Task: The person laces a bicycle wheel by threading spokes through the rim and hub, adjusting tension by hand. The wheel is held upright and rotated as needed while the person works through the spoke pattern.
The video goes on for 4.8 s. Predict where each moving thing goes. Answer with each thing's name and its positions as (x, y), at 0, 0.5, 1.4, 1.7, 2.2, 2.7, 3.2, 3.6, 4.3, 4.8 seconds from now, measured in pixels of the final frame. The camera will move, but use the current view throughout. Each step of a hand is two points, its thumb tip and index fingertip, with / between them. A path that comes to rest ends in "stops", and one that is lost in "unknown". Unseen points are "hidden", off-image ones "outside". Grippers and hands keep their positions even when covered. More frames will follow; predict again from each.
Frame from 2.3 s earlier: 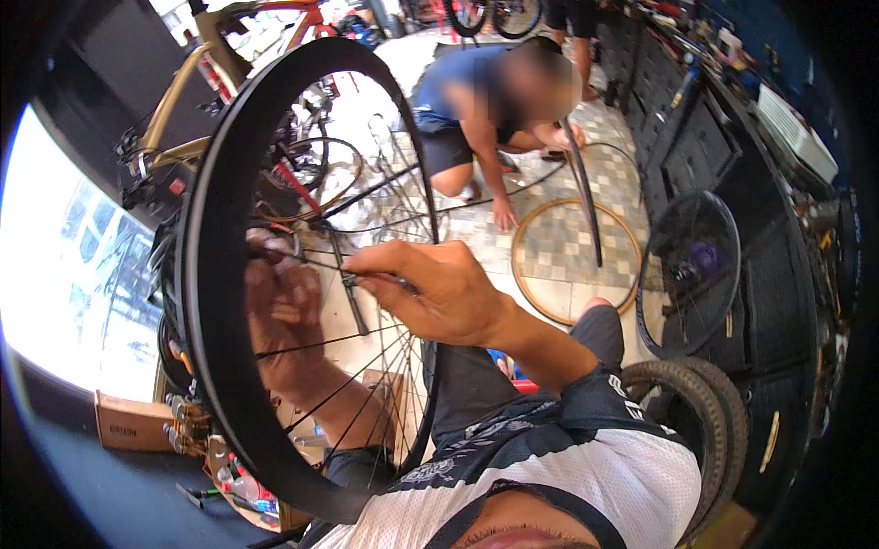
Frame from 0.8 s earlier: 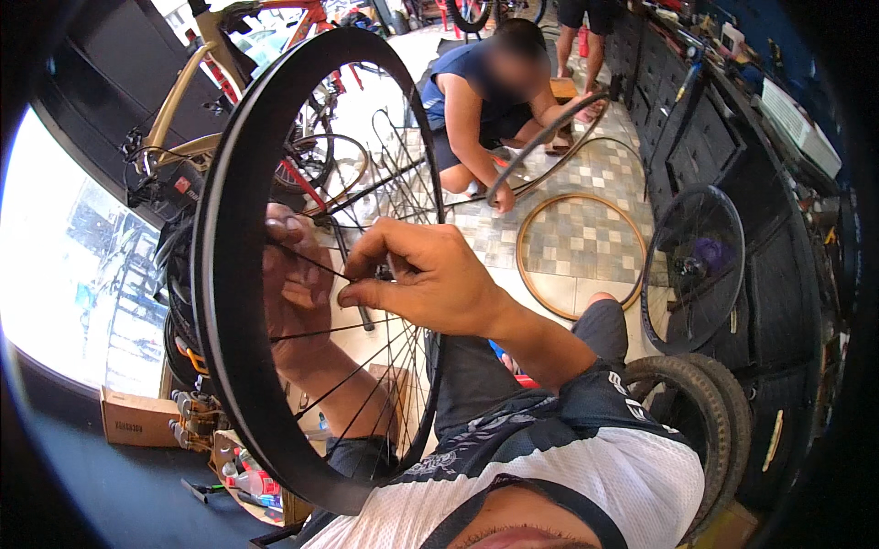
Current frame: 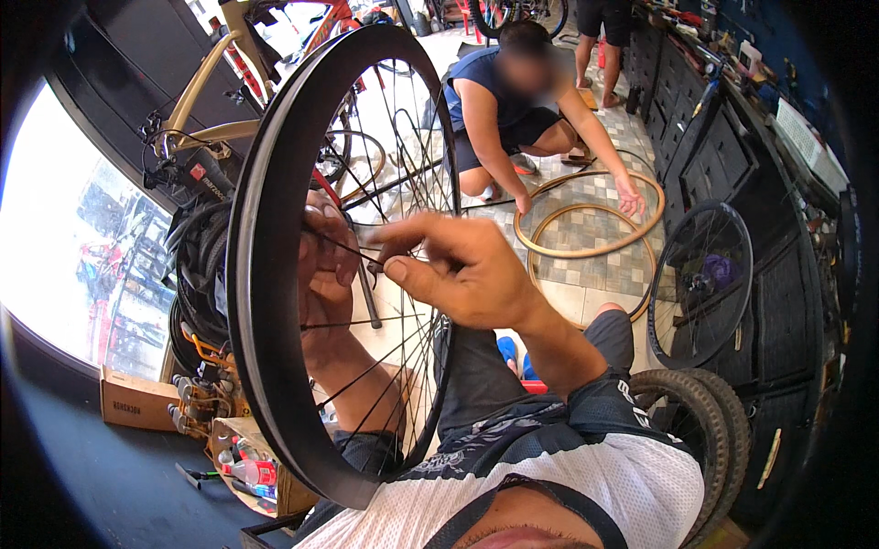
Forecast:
black deep-rim bicycle wheel: (350, 268) (350, 273) (348, 272) (358, 269) (345, 262) (343, 277) (351, 283) (358, 281) (322, 283) (285, 294)
thin black spoke: (352, 250) (332, 233) (328, 235) (332, 235) (349, 228) (350, 232) (353, 226) (371, 226) (322, 246) (276, 267)
left hand: (287, 242)/(308, 216) (240, 191)/(283, 159) (241, 189)/(275, 154) (241, 205)/(273, 165) (276, 200)/(297, 162) (305, 200)/(312, 158) (330, 186)/(300, 143) (343, 193)/(343, 155) (264, 219)/(276, 192) (230, 243)/(226, 212)
right hand: (390, 271)/(382, 232) (365, 262)/(355, 239) (369, 266)/(362, 244) (369, 270)/(366, 247) (373, 267)/(368, 230) (376, 252)/(371, 227) (377, 247)/(370, 224) (391, 249)/(386, 227) (344, 271)/(349, 251) (313, 291)/(303, 271)

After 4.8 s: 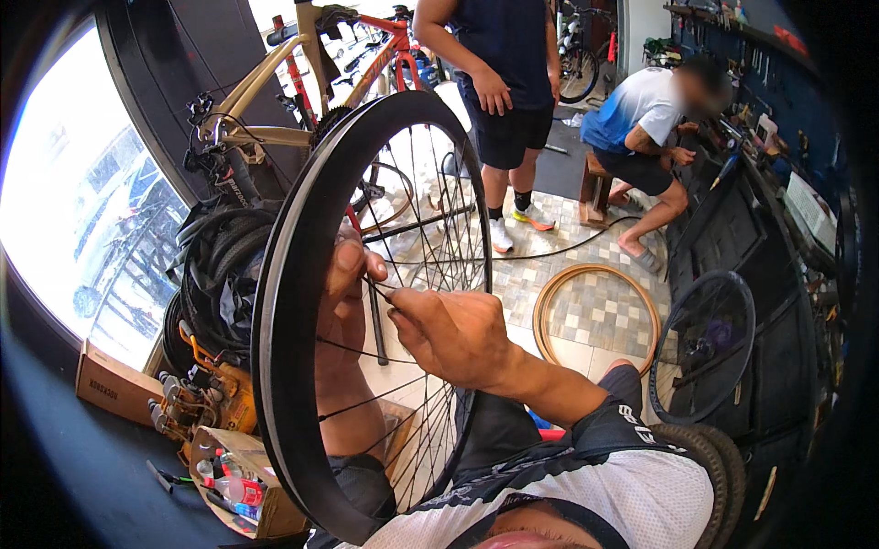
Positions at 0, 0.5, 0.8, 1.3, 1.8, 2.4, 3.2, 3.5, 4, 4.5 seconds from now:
black deep-rim bicycle wheel: (382, 316) (376, 325) (380, 327) (382, 325) (408, 312) (394, 314) (414, 312) (425, 310) (430, 314) (413, 311)
thin black spoke: (376, 287) (428, 273) (417, 278) (413, 271) hidden hidden hidden hidden hidden hidden
left hand: (341, 250)/(337, 216) (303, 250)/(328, 232) (301, 258)/(335, 231) (334, 246)/(350, 220) (335, 245)/(341, 216) (324, 284)/(327, 286) (383, 242)/(381, 207) (414, 216)/(422, 177) (394, 204)/(410, 182) (362, 218)/(384, 197)
right hand: (396, 318)/(398, 295) (477, 284)/(491, 264) (448, 290)/(452, 259) (430, 284)/(417, 212) (402, 283)/(375, 232) (492, 314)/(497, 296) (496, 336)/(502, 322) (519, 332)/(521, 322) (610, 302)/(600, 295) (498, 321)/(494, 302)

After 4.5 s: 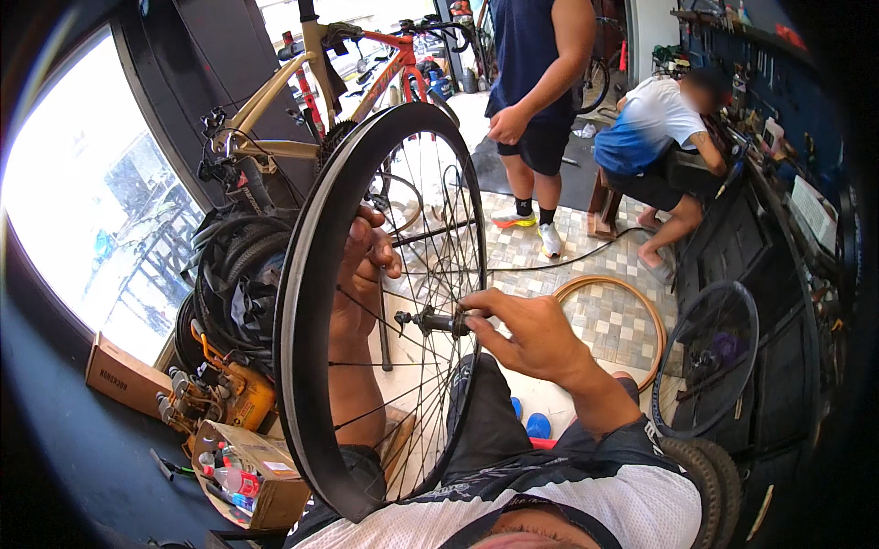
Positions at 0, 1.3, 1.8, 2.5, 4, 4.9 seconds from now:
left hand: (342, 226)/(364, 208) (323, 235)/(340, 213) (334, 228)/(356, 208) (358, 234)/(370, 206) (385, 180)/(393, 166) (397, 172)/(416, 167)
right hand: (473, 324)/(469, 306) (422, 310)/(434, 293) (414, 315)/(422, 293) (418, 307)/(411, 292) (411, 261)/(419, 253) (448, 232)/(452, 223)

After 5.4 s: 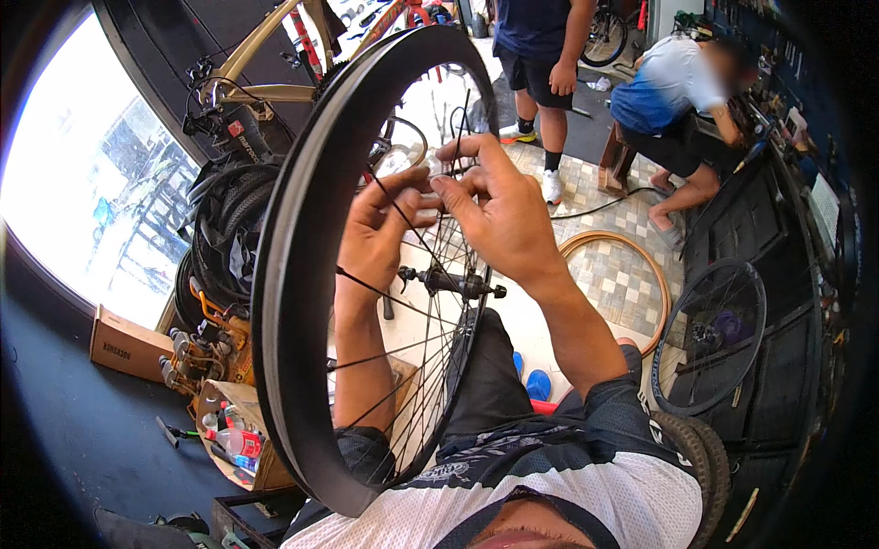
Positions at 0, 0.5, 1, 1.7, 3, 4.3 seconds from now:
black deep-rim bicycle wheel: (389, 274) (390, 271) (408, 267) (387, 267) (388, 275) (388, 283)
left hand: (414, 190)/(422, 168) (428, 116)/(425, 100) (310, 146)/(310, 138) (368, 249)/(375, 249) (388, 114)/(409, 101) (349, 130)/(389, 108)
right hand: (442, 184)/(451, 157) (436, 187)/(445, 152) (450, 206)/(466, 177) (463, 276)/(469, 258) (475, 293)/(478, 291) (448, 224)/(451, 203)

